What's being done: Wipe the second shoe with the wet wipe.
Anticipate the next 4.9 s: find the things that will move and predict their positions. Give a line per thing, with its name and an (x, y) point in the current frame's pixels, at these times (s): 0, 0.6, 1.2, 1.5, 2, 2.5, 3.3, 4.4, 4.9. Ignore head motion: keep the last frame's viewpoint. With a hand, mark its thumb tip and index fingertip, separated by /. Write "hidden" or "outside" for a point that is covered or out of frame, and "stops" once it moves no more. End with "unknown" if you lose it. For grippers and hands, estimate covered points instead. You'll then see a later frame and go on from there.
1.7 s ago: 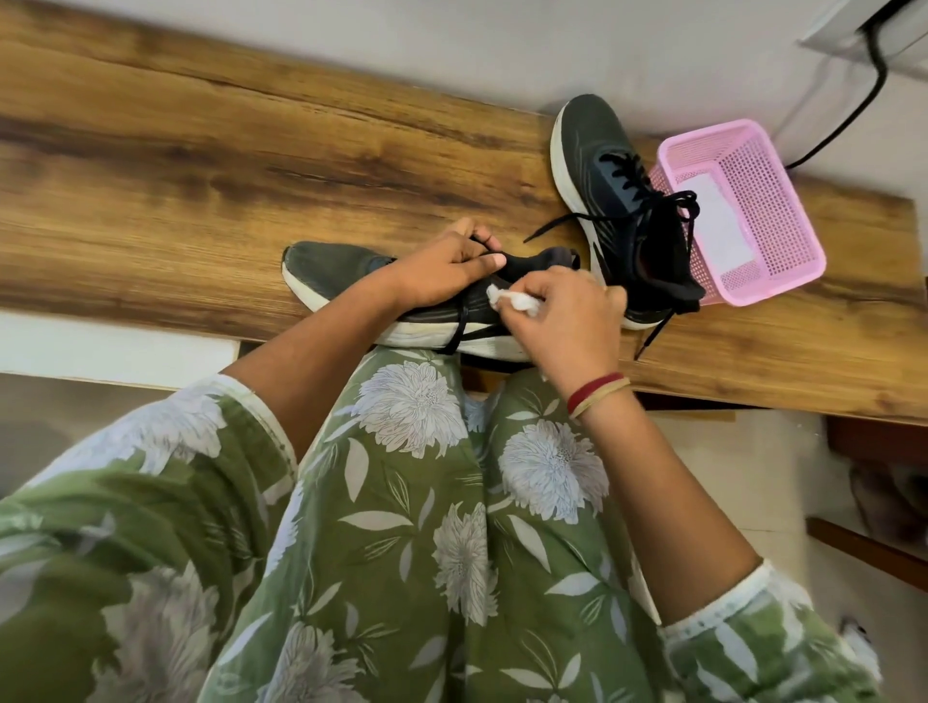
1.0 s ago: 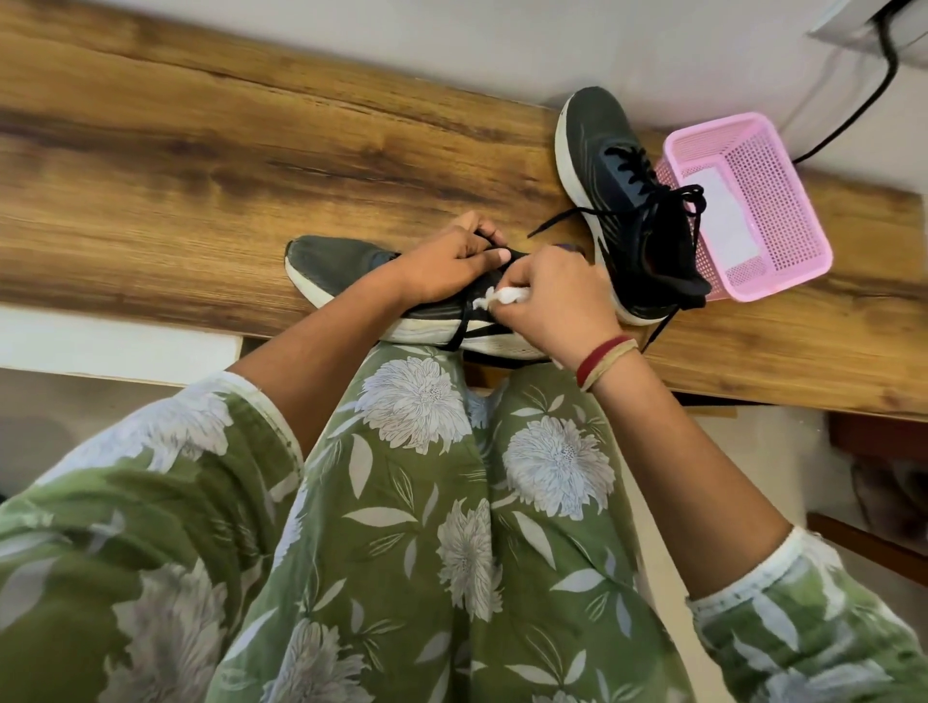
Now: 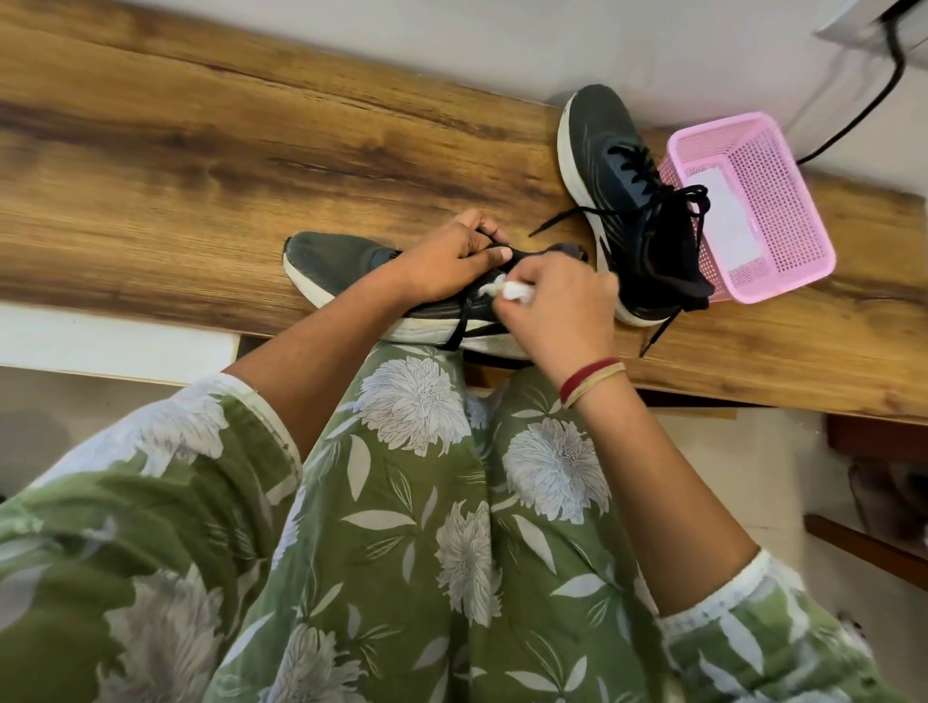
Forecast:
white wet wipe: (508, 290) (486, 295) (591, 280) (536, 297) (535, 307) (529, 311) (545, 298) (542, 247) (498, 294)
left hand: (503, 252)/(485, 280) (501, 252)/(491, 280) (516, 238)/(494, 272) (526, 277)/(480, 283) (519, 269)/(483, 284) (515, 266)/(488, 276) (498, 248)/(504, 261) stops
right hand: (502, 283)/(502, 286) (477, 283)/(479, 292) (571, 265)/(572, 273) (521, 291)/(523, 298) (525, 299)/(523, 308) (528, 309)/(524, 302) (537, 295)/(534, 294) (545, 256)/(533, 242) (508, 290)/(499, 279)

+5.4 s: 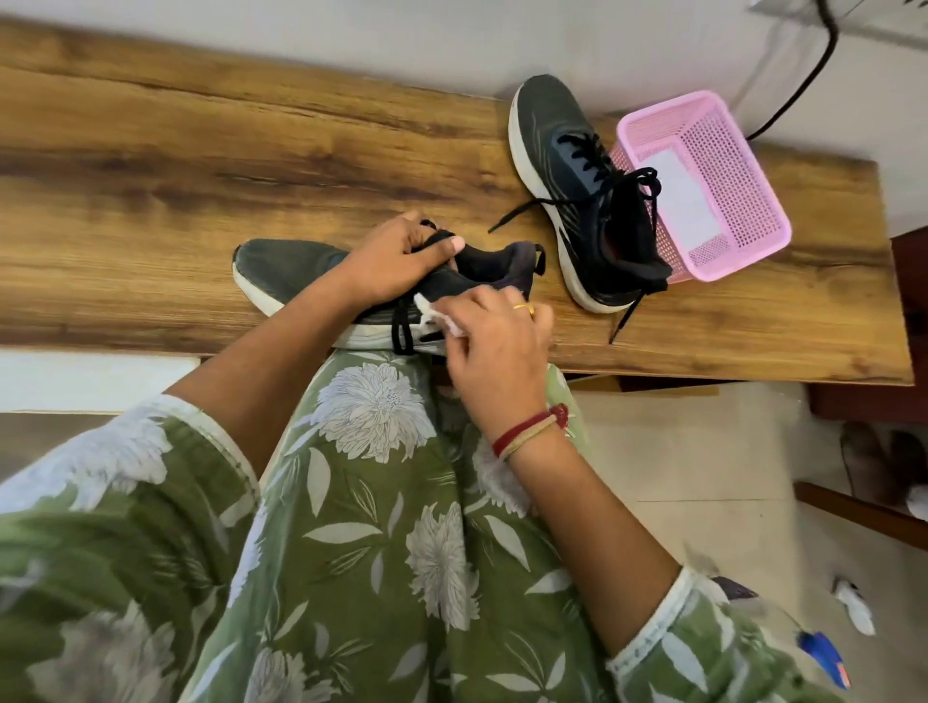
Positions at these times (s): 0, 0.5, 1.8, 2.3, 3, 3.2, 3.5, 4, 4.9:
dark grey sneaker with white sole: (394, 300) (406, 303) (414, 300) (421, 294) (418, 240) (437, 293) (449, 295) (432, 287) (454, 295)
white wet wipe: (436, 317) (521, 295) (609, 435) (653, 455) (624, 426) (629, 342) (572, 248) (520, 256) (495, 302)
left hand: (461, 243)/(459, 271) (466, 245)/(462, 275) (370, 317)/(357, 244) (410, 333)/(411, 246) (491, 156)/(415, 108) (475, 226)/(425, 192) (449, 229)/(439, 188) (462, 253)/(438, 199) (471, 275)/(454, 222)
right hand: (453, 323)/(440, 309) (526, 295)/(520, 289) (591, 401)/(593, 388) (654, 429)/(637, 401) (626, 379)/(624, 366) (634, 305)/(644, 282) (577, 209)/(567, 201) (538, 244)/(516, 241) (515, 305)/(494, 295)

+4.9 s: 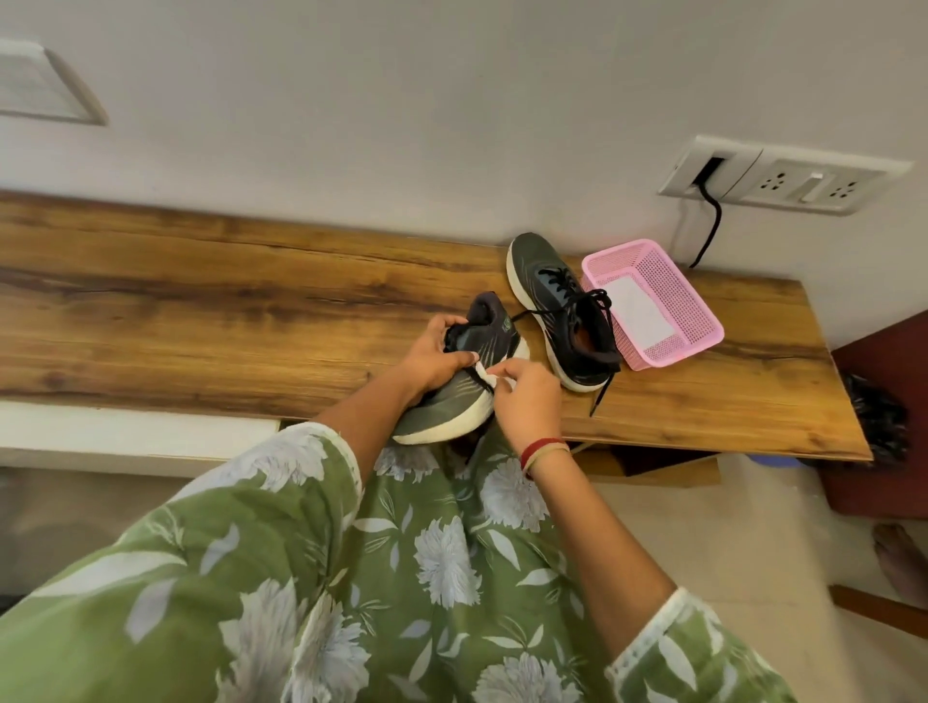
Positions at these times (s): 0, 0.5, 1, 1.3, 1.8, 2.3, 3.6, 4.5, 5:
white wet wipe: (490, 375) (458, 414) (424, 424) (449, 420) (424, 415) (395, 413) (503, 343) (483, 380) (524, 338)
right hand: (503, 377)/(489, 371) (463, 407)/(453, 405) (422, 424)/(416, 419) (450, 416)/(445, 414) (422, 417)/(418, 407) (400, 423)/(397, 421) (521, 346)/(507, 333) (495, 387)/(478, 375) (536, 333)/(525, 326)

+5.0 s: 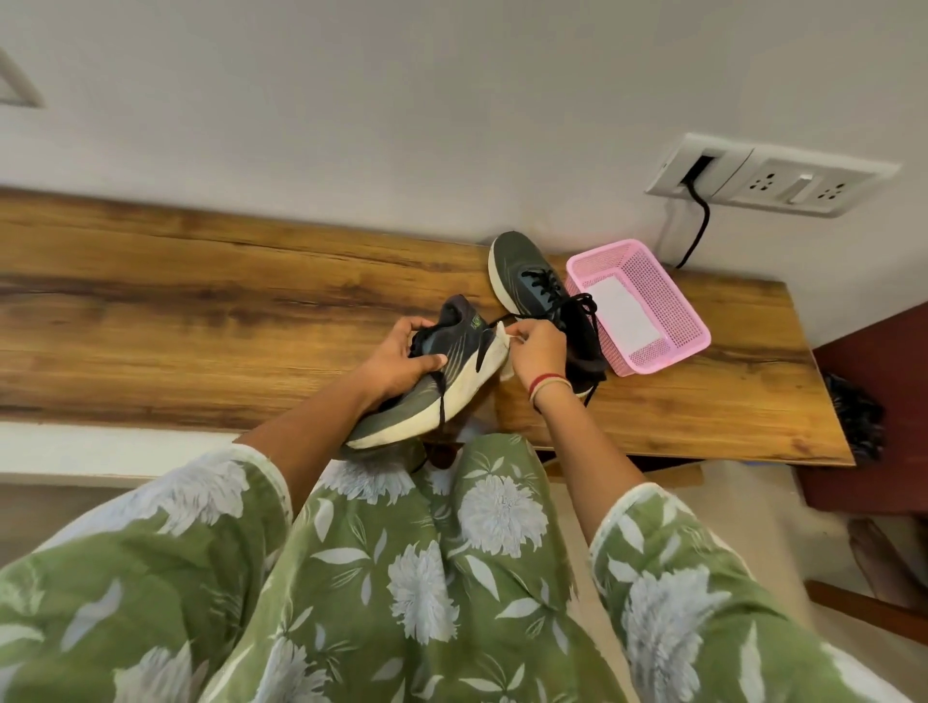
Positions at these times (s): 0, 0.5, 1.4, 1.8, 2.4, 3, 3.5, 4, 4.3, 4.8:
dark grey sneaker with white sole: (431, 378) (426, 377) (407, 357) (395, 354) (397, 354) (395, 353) (400, 356) (411, 349) (406, 355) (407, 336)
white wet wipe: (505, 346) (458, 395) (518, 399) (504, 402) (502, 366) (422, 424) (496, 389) (485, 430) (505, 436) (554, 483)
left hand: (442, 359)/(431, 326) (436, 360)/(426, 327) (409, 354)/(422, 333) (543, 357)/(472, 343) (490, 357)/(466, 361) (488, 362)/(466, 369) (486, 374)/(466, 381) (456, 408)/(435, 407) (412, 414)/(420, 399) (381, 411)/(400, 375)
right hand: (517, 341)/(506, 333) (472, 398)/(454, 387) (530, 394)/(533, 380) (515, 397)/(513, 384) (510, 368)/(503, 355) (439, 417)/(431, 410) (507, 381)/(503, 371) (497, 426)/(489, 413) (515, 439)/(521, 421) (558, 466)/(548, 446)

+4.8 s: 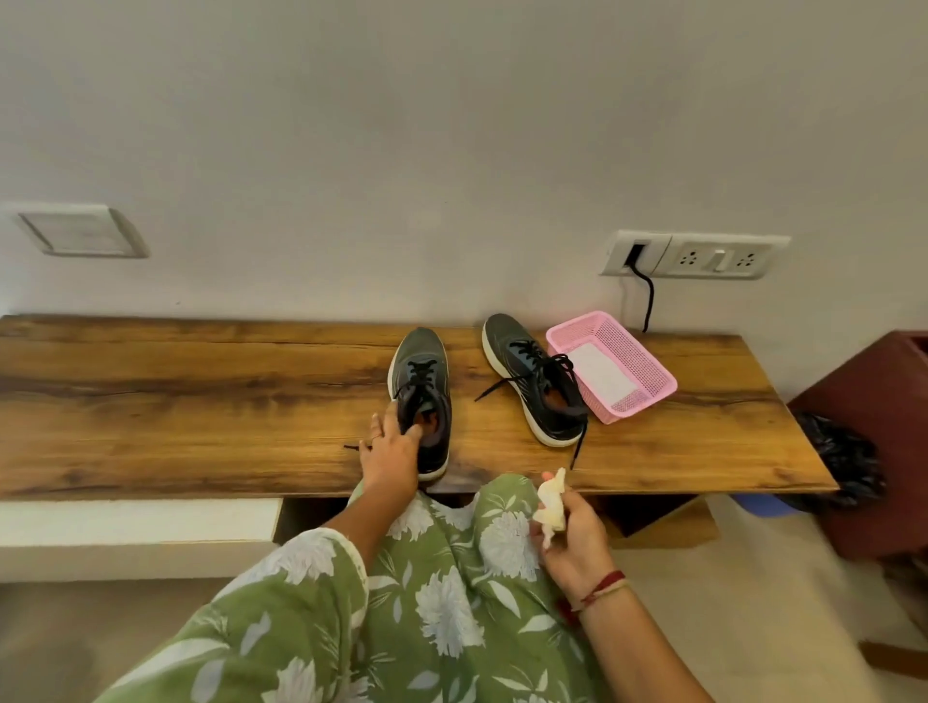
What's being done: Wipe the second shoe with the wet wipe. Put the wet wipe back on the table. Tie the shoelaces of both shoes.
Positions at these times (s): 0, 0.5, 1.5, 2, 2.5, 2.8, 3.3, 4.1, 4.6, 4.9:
dark grey sneaker with white sole: (534, 380) (531, 373) (483, 381) stops
white wet wipe: (551, 506) (562, 453) (499, 419) (563, 432) (579, 449) (592, 466) (629, 448) (651, 443) (635, 434) (635, 434)
left hand: (402, 461)/(417, 431) (395, 447)/(406, 415) (453, 409)/(455, 403) (533, 420)/(538, 423) (577, 462)/(571, 428) (590, 517)/(582, 443) (597, 459)/(585, 447) (613, 450)/(616, 426) (504, 413)/(495, 390) (494, 378)/(480, 351)
right hand: (553, 491)/(542, 473) (543, 432)/(550, 402) (505, 425)/(505, 389) (592, 402)/(571, 398) (579, 432)/(579, 416) (595, 435)/(600, 431) (645, 446)/(650, 432) (674, 456)/(668, 447) (574, 432)/(591, 410) (514, 397)/(522, 381)

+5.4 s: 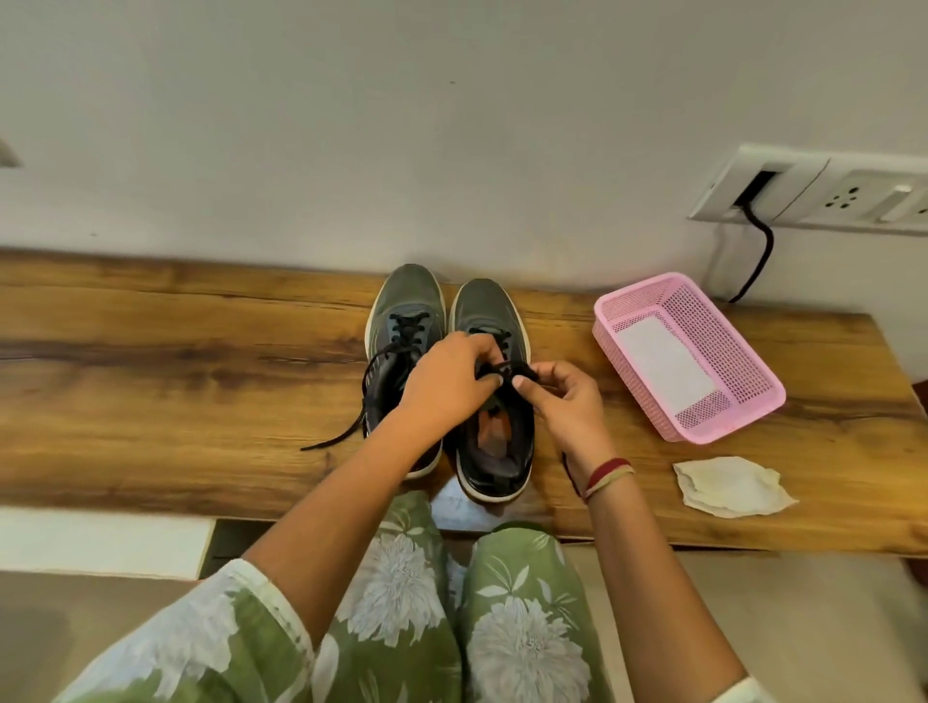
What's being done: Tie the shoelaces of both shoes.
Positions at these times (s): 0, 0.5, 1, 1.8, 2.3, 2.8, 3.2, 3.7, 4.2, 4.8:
dark grey sneaker with white sole: (492, 391) (492, 393) (485, 409) (489, 416) (486, 424) (486, 425) (486, 424) (490, 430) (496, 440) (491, 416)
left hand: (499, 369)/(500, 360) (494, 352)/(503, 339) (444, 358)/(444, 335) (425, 315)/(423, 291) (528, 381)/(520, 408) (332, 224)/(341, 278) (429, 263)/(442, 320) (525, 312)/(547, 294) (593, 178)/(600, 247) (509, 130)/(522, 192)
right hand: (516, 379)/(520, 371) (532, 367)/(514, 339) (509, 366)/(495, 343) (567, 319)/(535, 330) (549, 310)/(510, 299) (569, 358)/(545, 328) (597, 333)/(589, 315) (658, 200)/(611, 183) (740, 131)/(743, 112) (498, 438)/(506, 392)

